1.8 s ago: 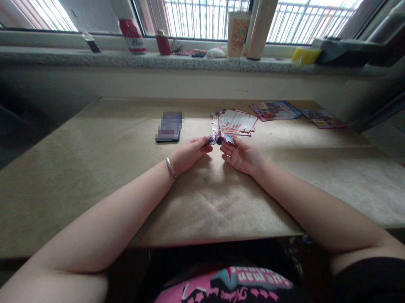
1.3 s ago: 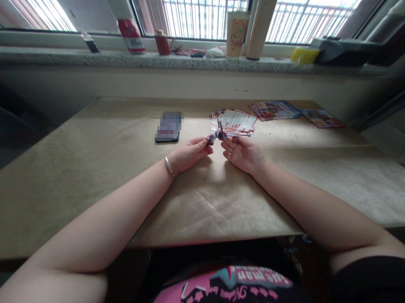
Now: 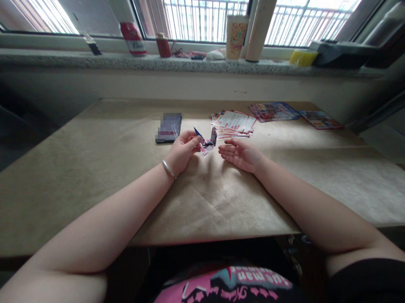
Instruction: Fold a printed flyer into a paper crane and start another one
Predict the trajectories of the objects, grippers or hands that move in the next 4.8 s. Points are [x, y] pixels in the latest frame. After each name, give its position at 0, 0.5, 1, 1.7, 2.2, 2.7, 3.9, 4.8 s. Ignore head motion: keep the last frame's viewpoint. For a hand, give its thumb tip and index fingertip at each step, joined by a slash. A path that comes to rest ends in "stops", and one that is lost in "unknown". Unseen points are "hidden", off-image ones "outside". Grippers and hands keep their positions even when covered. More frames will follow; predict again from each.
colorful paper crane: [208, 144] [213, 149] [202, 128] [198, 124] stops
red-bordered printed flyer sheet: [237, 121] [237, 121] [237, 121] [237, 121] [237, 121] [234, 121] [225, 129] [217, 155]
left hand: [204, 138]/[198, 139] [205, 142]/[203, 145] [191, 121]/[193, 122] [190, 117]/[188, 105] [209, 162]/[206, 148] [205, 159]/[204, 149] [205, 159]/[203, 146] [207, 162]/[208, 151]
right hand: [230, 141]/[226, 143] [226, 156]/[223, 154] [226, 157]/[223, 152] [226, 157]/[224, 152] [227, 151]/[224, 149] [236, 137]/[236, 126] [231, 141]/[233, 141] [232, 147]/[226, 151]

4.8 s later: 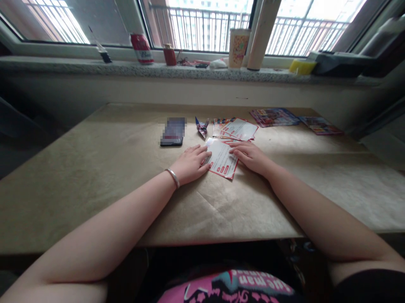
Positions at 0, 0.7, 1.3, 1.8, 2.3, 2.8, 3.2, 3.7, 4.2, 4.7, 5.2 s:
left hand: [210, 165]/[211, 155] [208, 165]/[210, 154] [211, 164]/[209, 150] [208, 163]/[208, 150] [213, 165]/[215, 155] [220, 171]/[220, 158] [217, 169]/[226, 163] [217, 170]/[223, 161] [214, 168]/[220, 162] [220, 167]/[221, 158] [220, 166]/[220, 155]
right hand: [234, 151]/[229, 154] [232, 152]/[232, 143] [229, 179]/[220, 162] [226, 172]/[221, 171] [229, 167]/[229, 170] [230, 159]/[230, 162] [228, 155]/[229, 157] [231, 165]/[227, 164] [227, 167]/[222, 163] [228, 164]/[222, 157] [228, 161]/[223, 156]

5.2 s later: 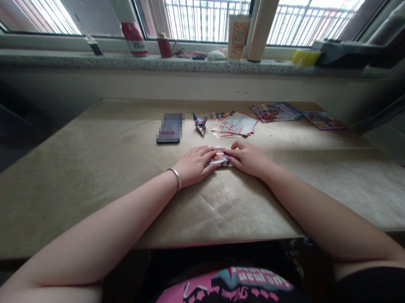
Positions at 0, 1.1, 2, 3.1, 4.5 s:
left hand: [218, 165]/[218, 153] [219, 164]/[219, 152] [216, 161]/[219, 149] [215, 170]/[221, 155] [213, 172]/[220, 161]
right hand: [227, 159]/[222, 153] [227, 166]/[223, 152] [220, 164]/[219, 147] [223, 161]/[223, 149] [229, 161]/[222, 164]

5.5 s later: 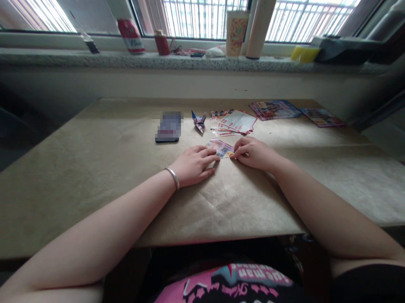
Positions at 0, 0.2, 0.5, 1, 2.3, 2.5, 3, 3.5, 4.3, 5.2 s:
left hand: [215, 170]/[220, 160] [215, 170]/[220, 160] [215, 170]/[220, 160] [215, 170]/[219, 160] [213, 167]/[220, 155] [213, 165]/[219, 153] [211, 159]/[215, 151] [206, 157]/[209, 151] [196, 150]/[195, 152] [212, 163]/[216, 153]
right hand: [236, 156]/[230, 160] [239, 156]/[234, 159] [245, 155]/[239, 158] [252, 155]/[245, 157] [228, 158]/[224, 158] [226, 159]/[222, 157] [228, 158]/[221, 157] [227, 158]/[221, 157] [228, 158]/[221, 157] [228, 155]/[218, 153]

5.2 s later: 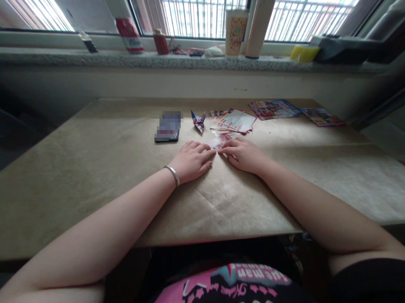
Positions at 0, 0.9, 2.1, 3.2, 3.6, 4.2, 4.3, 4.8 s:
red-bordered printed flyer sheet: [218, 144] [218, 147] [217, 148] [215, 149] [218, 153] [214, 150] [214, 150] [218, 148]
left hand: [212, 163]/[216, 153] [211, 158]/[212, 155] [211, 151]/[207, 155] [204, 151]/[203, 152] [213, 155]/[213, 157] [204, 152]/[204, 155] [203, 151]/[202, 154] [198, 150]/[197, 153]
right hand: [227, 155]/[217, 153] [228, 153]/[227, 154] [230, 152]/[229, 153] [228, 152]/[227, 155] [222, 156]/[221, 159] [226, 156]/[224, 159] [227, 155]/[225, 158] [237, 153]/[236, 155]

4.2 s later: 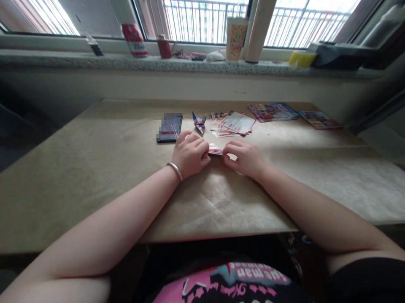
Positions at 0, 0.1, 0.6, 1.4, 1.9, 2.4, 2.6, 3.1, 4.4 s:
red-bordered printed flyer sheet: [215, 150] [215, 150] [219, 149] [229, 144] [217, 155] [215, 152] [215, 152] [216, 151] [217, 154]
left hand: [205, 152]/[205, 155] [204, 151]/[203, 154] [199, 150]/[198, 153] [194, 150]/[192, 150] [205, 152]/[207, 153] [206, 158]/[204, 144] [207, 159]/[204, 145] [211, 162]/[205, 143] [205, 150]/[213, 160]
right hand: [226, 156]/[224, 159] [227, 155]/[226, 158] [237, 153]/[235, 155] [248, 147]/[247, 148] [233, 159]/[231, 162] [234, 156]/[232, 158] [234, 154]/[231, 151] [234, 152]/[231, 150] [234, 145]/[234, 155]

